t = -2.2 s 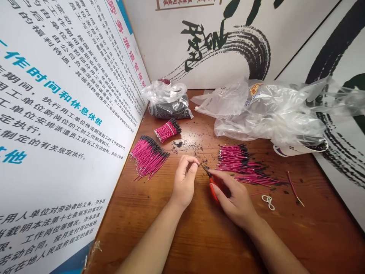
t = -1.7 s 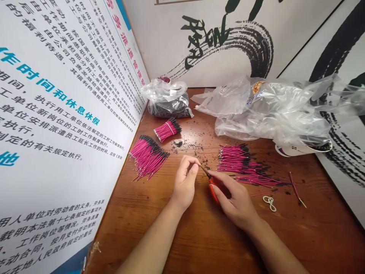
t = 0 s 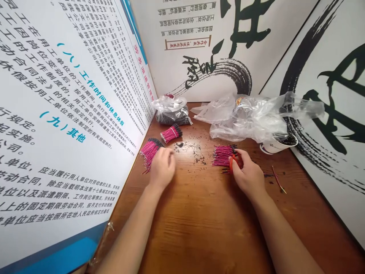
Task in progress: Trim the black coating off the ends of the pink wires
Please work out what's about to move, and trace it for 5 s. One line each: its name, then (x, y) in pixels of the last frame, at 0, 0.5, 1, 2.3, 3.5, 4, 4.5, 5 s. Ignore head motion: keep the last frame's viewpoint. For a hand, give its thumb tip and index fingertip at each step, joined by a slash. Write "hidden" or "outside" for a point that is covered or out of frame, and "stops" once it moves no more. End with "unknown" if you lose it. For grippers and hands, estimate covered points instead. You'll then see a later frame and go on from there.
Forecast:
red-handled cutting pliers: (232, 160) (225, 165) (221, 169) (209, 178) (202, 178) stops
pink wire with black tip: hidden hidden hidden (200, 172) (188, 165) stops
left hand: (171, 156)/(175, 156) (183, 169)/(186, 176) (194, 172)/(198, 167) (194, 171)/(199, 172) (190, 166)/(193, 168) stops
right hand: (231, 159)/(232, 151) (226, 166)/(222, 160) (220, 170)/(216, 162) (212, 179)/(204, 171) (204, 180)/(198, 172) stops

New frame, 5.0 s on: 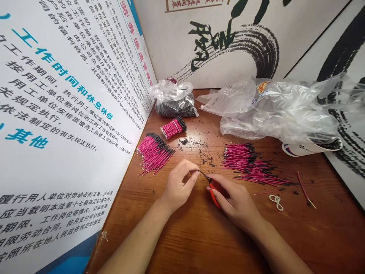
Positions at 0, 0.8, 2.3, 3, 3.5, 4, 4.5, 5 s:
red-handled cutting pliers: (211, 186) (212, 186) (225, 169) (233, 167) (231, 170) (229, 170) (217, 182) (224, 176)
pink wire with black tip: (196, 170) (195, 170) (179, 153) hidden hidden hidden hidden hidden
pink wire with black tip: hidden hidden hidden hidden hidden hidden (205, 178) (199, 174)
left hand: (197, 172)/(200, 175) (197, 171)/(200, 172) (178, 158)/(182, 155) (178, 163)/(182, 164) (188, 171)/(193, 174) (193, 175)/(199, 179) (204, 181)/(206, 184) (198, 174)/(201, 178)
right hand: (213, 188)/(206, 178) (213, 188)/(207, 178) (225, 175)/(223, 163) (236, 173)/(231, 159) (234, 173)/(227, 162) (233, 171)/(227, 161) (219, 184)/(211, 176) (225, 179)/(219, 169)

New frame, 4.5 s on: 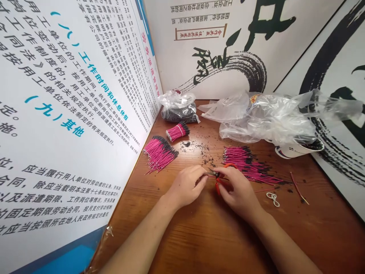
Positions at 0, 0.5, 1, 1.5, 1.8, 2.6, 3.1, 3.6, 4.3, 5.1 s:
red-handled cutting pliers: (218, 177) (225, 173) (216, 180) (214, 179) stops
pink wire with black tip: (208, 175) (202, 171) (199, 168) stops
left hand: (206, 177)/(209, 180) (201, 171)/(203, 175) (205, 179)/(210, 183) (196, 166)/(201, 164) (198, 167)/(202, 168) stops
right hand: (220, 180)/(213, 172) (226, 176)/(220, 166) (219, 183)/(211, 173) (217, 183)/(213, 174) (216, 183)/(212, 174) stops

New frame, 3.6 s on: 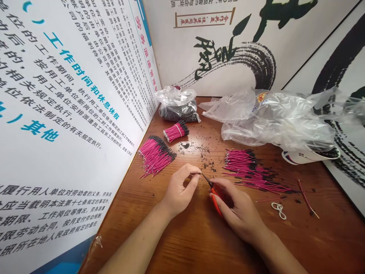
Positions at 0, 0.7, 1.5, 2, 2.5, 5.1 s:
pink wire with black tip: (197, 174) (197, 173) (197, 172) (197, 173) (205, 181) (202, 186)
left hand: (198, 175)/(202, 177) (198, 175)/(202, 177) (198, 175)/(201, 177) (198, 175)/(202, 177) (206, 182)/(208, 185) unknown

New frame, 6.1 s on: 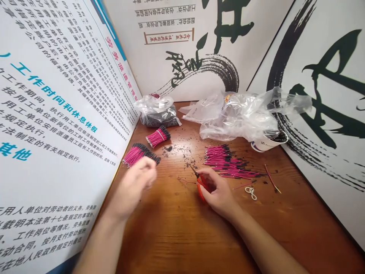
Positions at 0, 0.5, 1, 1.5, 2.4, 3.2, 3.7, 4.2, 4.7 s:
red-handled cutting pliers: (199, 180) (200, 185) (198, 189) (198, 190) (199, 183) (199, 173) (194, 168) stops
pink wire with black tip: (184, 184) (187, 183) (185, 185) (184, 184) (180, 179) (188, 165) (180, 157) stops
right hand: (199, 186)/(195, 177) (199, 188)/(195, 178) (198, 192)/(193, 182) (198, 192)/(192, 183) (198, 187)/(195, 177) (198, 177)/(195, 168) (195, 173)/(191, 164) stops

